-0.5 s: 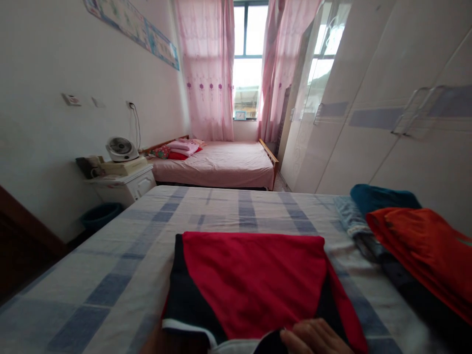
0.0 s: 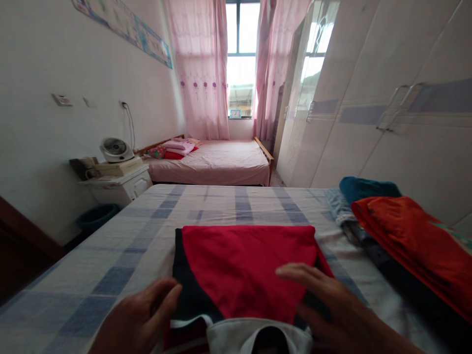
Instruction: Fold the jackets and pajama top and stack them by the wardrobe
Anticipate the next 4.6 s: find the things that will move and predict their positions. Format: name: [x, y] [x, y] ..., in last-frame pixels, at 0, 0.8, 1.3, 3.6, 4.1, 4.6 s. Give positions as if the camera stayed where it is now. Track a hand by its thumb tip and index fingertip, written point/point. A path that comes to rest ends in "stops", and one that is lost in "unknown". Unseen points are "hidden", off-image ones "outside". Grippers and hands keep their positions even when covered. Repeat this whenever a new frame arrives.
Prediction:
red jacket with white stripes: [247, 277] [247, 277] [247, 277] [300, 286] stops
left hand: [196, 285]/[196, 278] [243, 274]/[240, 253] [182, 269]/[177, 265] [269, 228]/[266, 226] [269, 230]/[265, 228] [268, 225]/[270, 223]
right hand: [291, 301]/[273, 275] [291, 251]/[295, 236] [247, 243]/[252, 225] unknown

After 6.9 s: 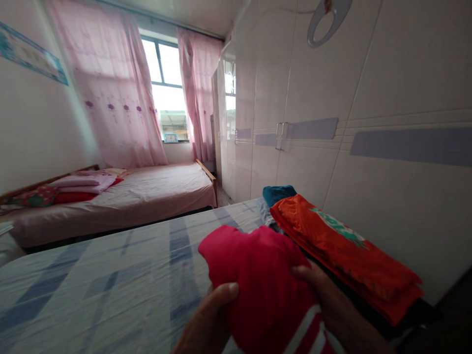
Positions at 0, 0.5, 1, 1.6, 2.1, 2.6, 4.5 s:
red jacket with white stripes: [262, 285] [336, 238] [294, 224] [302, 232] stops
left hand: [239, 280]/[250, 269] [244, 278]/[243, 266] [158, 289]/[156, 275] stops
right hand: [292, 262]/[278, 248] [354, 205]/[344, 212] [293, 219]/[292, 203] [251, 248]/[252, 237] [300, 296]/[301, 280] unknown

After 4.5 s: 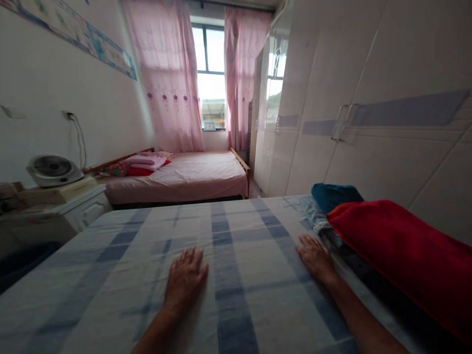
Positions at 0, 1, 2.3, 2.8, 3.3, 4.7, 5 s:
red jacket with white stripes: [402, 246] [402, 246] [402, 246] [402, 246] [402, 246] [398, 236] [272, 264]

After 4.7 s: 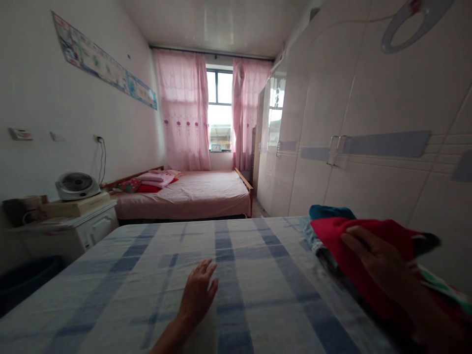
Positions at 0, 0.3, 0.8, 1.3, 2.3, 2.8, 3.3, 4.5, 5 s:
red jacket with white stripes: [369, 251] [265, 270] [211, 274] [137, 287] [91, 297] [157, 236] stops
orange top with green print: [446, 295] [446, 295] [446, 295] [446, 295] [446, 295] [446, 295] [392, 277] [218, 313] [112, 245]
left hand: [213, 279]/[217, 265] [233, 270]/[236, 258] [161, 221]/[161, 222] [111, 227]/[117, 227] [88, 270]/[69, 285] unknown
right hand: [348, 235]/[349, 240] [304, 218]/[299, 225] [274, 266]/[271, 267] [270, 270]/[268, 268] [269, 270]/[267, 270] [324, 244]/[319, 238] [404, 266]/[414, 281] [285, 261]/[283, 268] [277, 266]/[277, 273]

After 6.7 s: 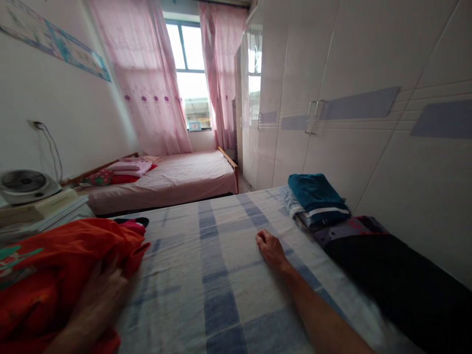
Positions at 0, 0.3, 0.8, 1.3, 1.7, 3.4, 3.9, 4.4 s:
black patterned pajama top: [398, 275] [398, 275] [389, 272] [282, 235] [221, 274] [36, 289] outside outside
left hand: [126, 281]/[127, 288] [188, 279]/[192, 266] [190, 282]/[197, 268] [189, 283]/[196, 270] [155, 269]/[162, 261] [15, 286]/[28, 282] [159, 271]/[172, 253] [154, 255]/[152, 255]
right hand: [258, 236]/[254, 240] [290, 227]/[287, 225] [360, 241]/[365, 253] [300, 153]/[304, 167] [272, 208]/[274, 215] unknown

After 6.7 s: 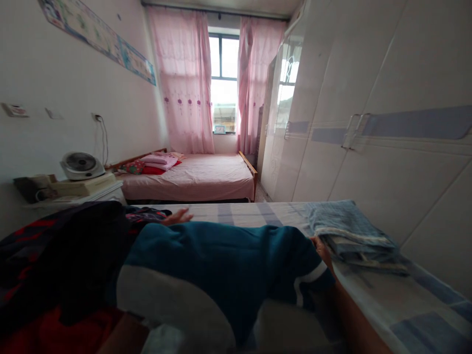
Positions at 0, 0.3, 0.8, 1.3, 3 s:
teal varsity jacket: [225, 270] [241, 287] [246, 288] [245, 280] [33, 323]

